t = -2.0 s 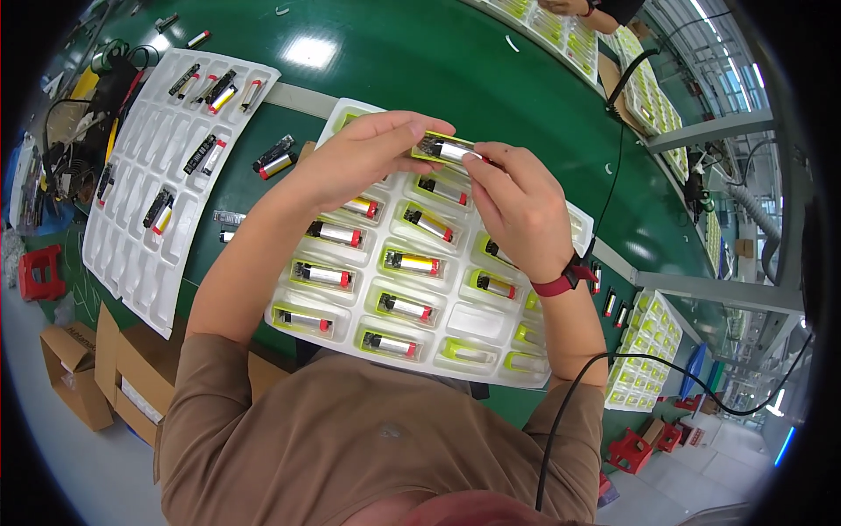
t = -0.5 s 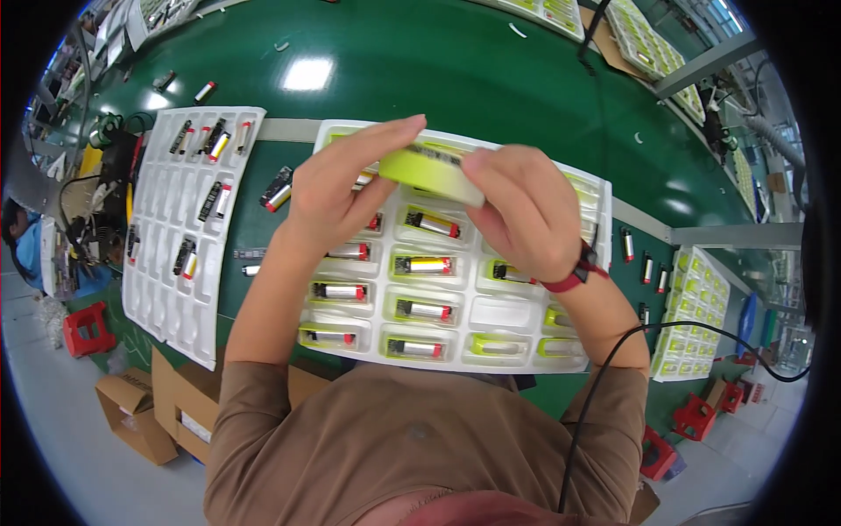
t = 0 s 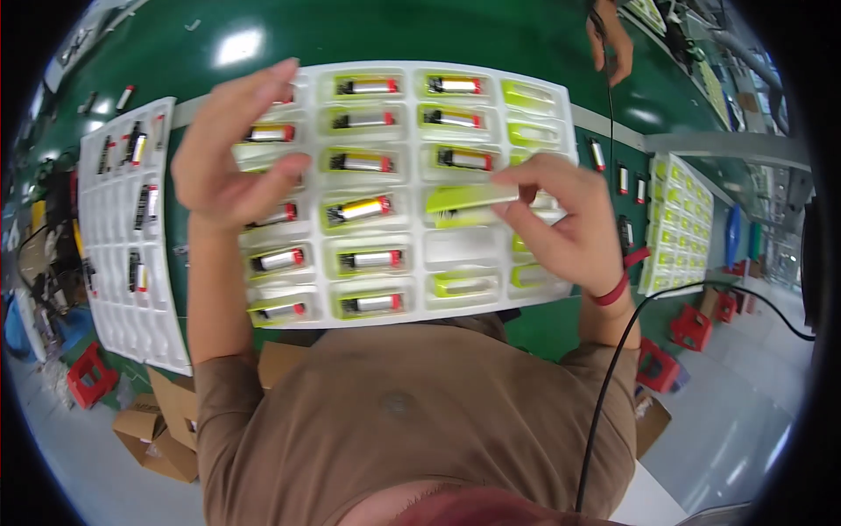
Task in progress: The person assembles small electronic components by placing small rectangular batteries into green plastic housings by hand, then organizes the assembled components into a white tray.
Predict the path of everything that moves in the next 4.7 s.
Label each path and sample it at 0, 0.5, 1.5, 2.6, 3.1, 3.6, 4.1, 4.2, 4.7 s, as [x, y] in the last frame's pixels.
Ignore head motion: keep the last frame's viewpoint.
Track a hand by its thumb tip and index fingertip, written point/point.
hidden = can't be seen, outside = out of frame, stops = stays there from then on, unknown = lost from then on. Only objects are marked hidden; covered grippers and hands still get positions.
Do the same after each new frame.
green plastic housing with battery: [470, 201] [473, 263] [467, 251] stops
green plastic housing: [464, 284] [464, 284] [464, 284] [325, 173] [326, 133] [382, 68] [412, 73] stops
small battery with red cap: [125, 97] [125, 97] [125, 97] [125, 97] [185, 59] outside [366, 44] stops
left hand: [311, 150]/[284, 80] [285, 115]/[289, 81] [212, 93]/[220, 77] [221, 141]/[249, 113] [237, 93]/[271, 84] [325, 47]/[363, 36] [348, 43]/[393, 41] stops
right hand: [502, 207]/[495, 178] [488, 251]/[495, 242] [571, 223]/[576, 217] [212, 39]/[202, 36] [207, 52]/[197, 51] [488, 39]/[488, 10] [453, 88]/[436, 64] stops

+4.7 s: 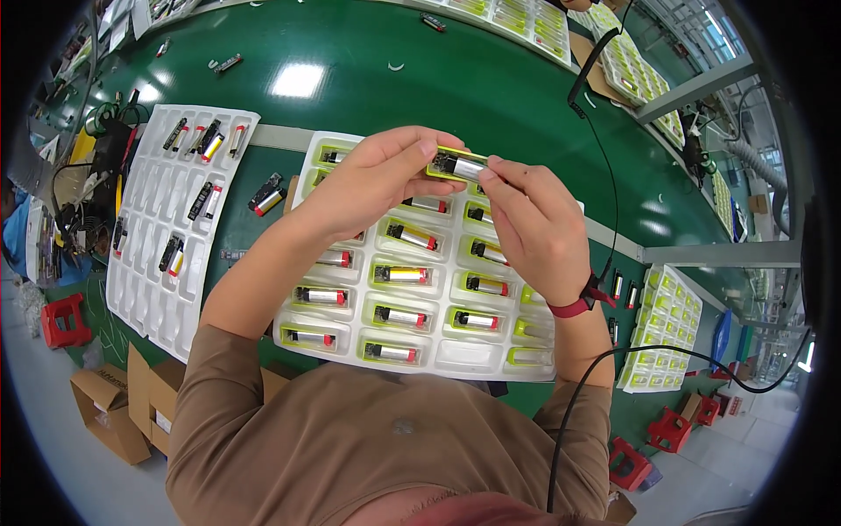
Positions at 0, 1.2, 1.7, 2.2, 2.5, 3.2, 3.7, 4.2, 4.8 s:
green plastic housing: [460, 166] [458, 168] [451, 164] [456, 162] [434, 142] [453, 193] [491, 325] [464, 353] [464, 353]
small battery with red cap: [463, 167] [462, 168] [457, 174] [458, 174] [433, 154] [463, 184] [494, 329] [465, 353] [465, 353]
green plastic housing: [554, 209] [554, 209] [554, 209] [554, 209] [554, 209] [554, 209] [554, 209] [554, 211] [458, 178]
left hand: [431, 137]/[459, 149] [438, 168]/[456, 146] [433, 163]/[452, 141] [434, 160]/[454, 136] [414, 138]/[430, 113] [414, 186]/[409, 98] [423, 261]/[468, 225] [418, 270]/[457, 251] [430, 191]/[464, 151]
right hand: [497, 195]/[488, 174] [493, 182]/[495, 154] [481, 190]/[484, 162] [478, 183]/[481, 161] [454, 169]/[462, 143] [494, 206]/[501, 204] [513, 333]/[514, 323] [559, 244]/[558, 235] [480, 161]/[472, 156]

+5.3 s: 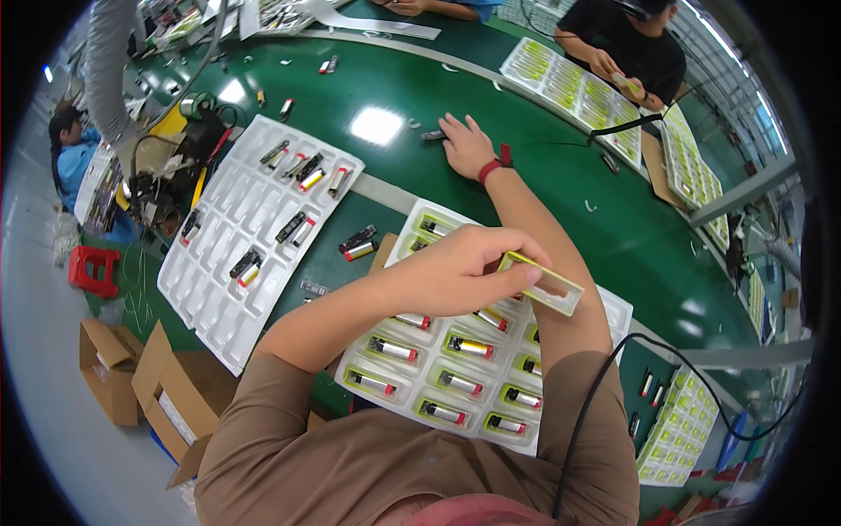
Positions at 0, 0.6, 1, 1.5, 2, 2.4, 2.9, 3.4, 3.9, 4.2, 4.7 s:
green plastic housing: [541, 283] [535, 237] [527, 243] [540, 251] stops
small battery with red cap: [435, 135] [462, 152] [617, 237] [572, 275] [565, 275] [559, 276] [559, 279] [565, 280] [562, 282] [563, 278] [552, 277]
left hand: [529, 273]/[542, 263] [521, 227]/[542, 218] [510, 234]/[525, 227] [518, 225]/[536, 228] [520, 223]/[541, 225] [520, 225]/[539, 226] [523, 232]/[539, 231] [521, 230]/[543, 233] [516, 255]/[530, 233] [523, 249]/[532, 224] [523, 249]/[533, 228]
right hand: [446, 143]/[443, 123] [477, 155]/[472, 146] [599, 229]/[592, 214] [567, 257]/[567, 250] [565, 254]/[563, 250] [561, 255]/[558, 248] [564, 257]/[559, 251] [563, 260]/[566, 240] [532, 269]/[527, 252] [538, 262]/[535, 249] [545, 258]/[536, 247]

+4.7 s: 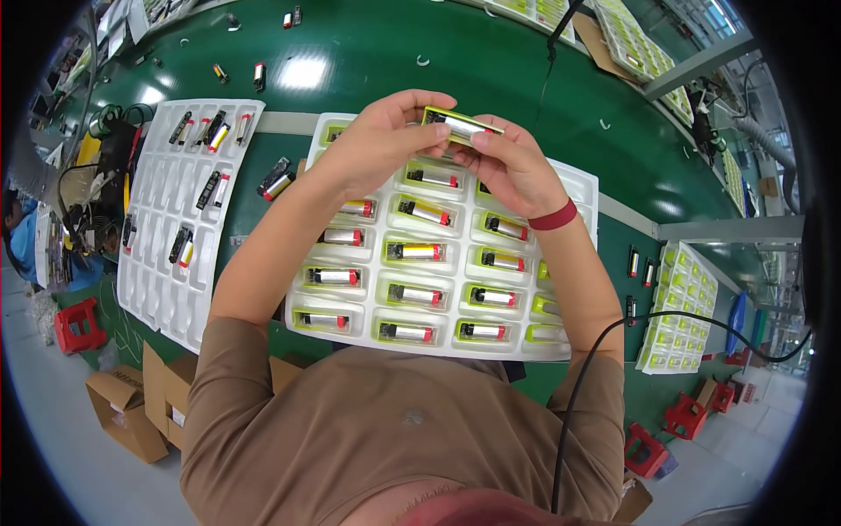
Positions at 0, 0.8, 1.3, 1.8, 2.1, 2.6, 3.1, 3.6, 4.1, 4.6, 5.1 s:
green plastic housing: [463, 129] [460, 124] [463, 124] [462, 125] [466, 124] [463, 125] [452, 132] [450, 125] [444, 124] [451, 118] [438, 114]
small battery with red cap: [463, 129] [457, 122] [462, 123] [461, 131] [469, 124] [465, 124] [453, 131] [449, 127] [443, 134] [447, 127] [436, 119]
left hand: [445, 128]/[455, 105] [442, 130]/[450, 94] [447, 127]/[453, 100] [434, 100]/[455, 102] [434, 101]/[457, 106] [432, 101]/[451, 105] [440, 135]/[448, 104] [439, 125]/[449, 97] [427, 129]/[437, 108] [430, 115]/[443, 93] [424, 112]/[439, 91]
right hand: [475, 133]/[463, 124] [476, 122]/[463, 106] [477, 119]/[464, 99] [468, 131]/[465, 97] [468, 128]/[474, 95] [468, 127]/[468, 103] [475, 131]/[462, 120] [461, 140]/[457, 121] [469, 139]/[465, 115] [472, 142]/[469, 113] [456, 132]/[454, 114]

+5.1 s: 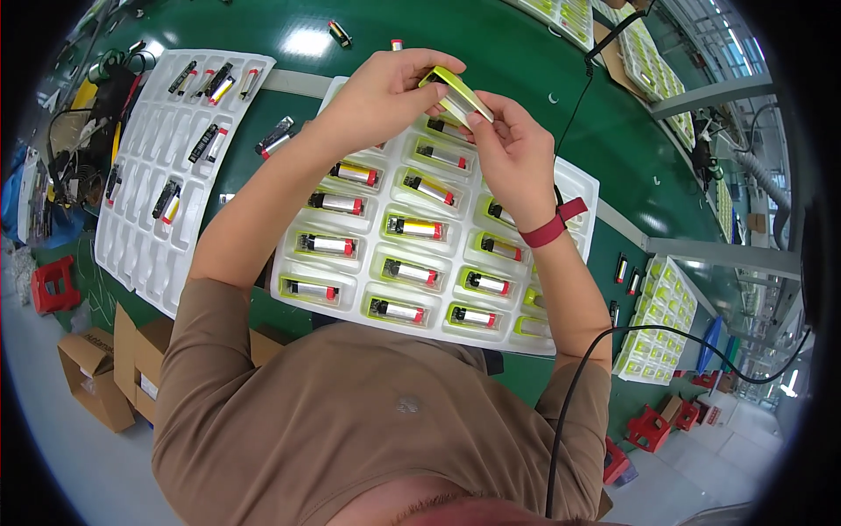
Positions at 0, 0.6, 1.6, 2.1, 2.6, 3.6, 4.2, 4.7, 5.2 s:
green plastic housing: [457, 97] [495, 133] [476, 82] [578, 182] hidden hidden [574, 181] stops
small battery with red cap: [455, 103] [506, 133] [473, 93] [579, 183] hidden hidden [576, 182] stops
green plastic housing: hidden hidden hidden [557, 211] [576, 219] [563, 256] [572, 295] [556, 180] [532, 168]
small battery with red cap: [396, 46] [396, 46] [396, 46] [396, 46] [396, 46] [558, 150] [651, 177] [631, 179] [596, 181]
left hand: [445, 93]/[461, 75] [450, 134]/[510, 75] [453, 72]/[475, 44] [493, 212]/[518, 200] [558, 210]/[559, 203] [537, 190]/[546, 173] [562, 292]/[580, 293] [555, 193]/[569, 163] [530, 181]/[554, 149]
right hand: [473, 118]/[472, 101] [524, 156]/[532, 143] [490, 103]/[500, 73] [590, 190]/[589, 182] [561, 124]/[549, 105] [551, 164]/[554, 143] [643, 184]/[642, 163] [616, 199]/[621, 173] [582, 201]/[594, 176]

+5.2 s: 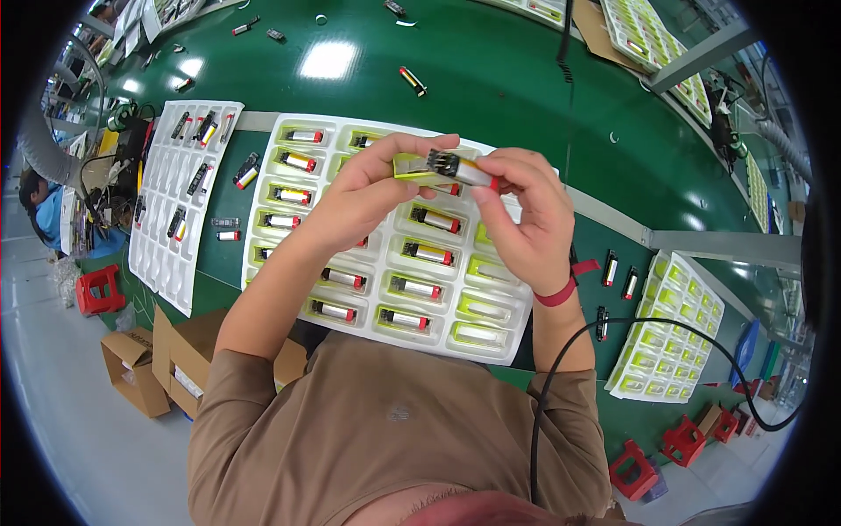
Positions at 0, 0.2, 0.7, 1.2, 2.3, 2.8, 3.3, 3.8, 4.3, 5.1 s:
green plastic housing: [418, 168] [433, 159] [439, 161] [439, 167] [443, 171] [452, 163] [465, 168] [516, 214] [508, 201] [508, 201]
small battery with red cap: [463, 170] [456, 168] [448, 166] [441, 167] [442, 171] [451, 175] [488, 196] [517, 215] [509, 202] [509, 202]
green plastic housing: [494, 237] [494, 237] [494, 237] [494, 237] [494, 237] [494, 237] [494, 237] [494, 237] [476, 222] [434, 180]
small battery with red cap: [413, 80] [413, 80] [413, 80] [413, 80] [413, 80] [413, 80] [413, 80] [413, 80] [413, 80] [465, 182]
left hand: [414, 182]/[441, 143] [417, 175]/[446, 131] [420, 172]/[442, 139] [416, 177]/[445, 150] [431, 177]/[447, 159] [432, 170]/[446, 145] [443, 174]/[460, 151] [479, 243]/[487, 239] [455, 194]/[470, 200] [424, 167]/[450, 161]
right hand: [473, 195]/[476, 163] [473, 188]/[476, 160] [476, 191]/[477, 170] [475, 190]/[467, 168] [479, 194]/[468, 168] [475, 176]/[474, 151] [492, 187]/[498, 166] [535, 210]/[535, 203] [535, 151]/[539, 133] [507, 175]/[501, 158]

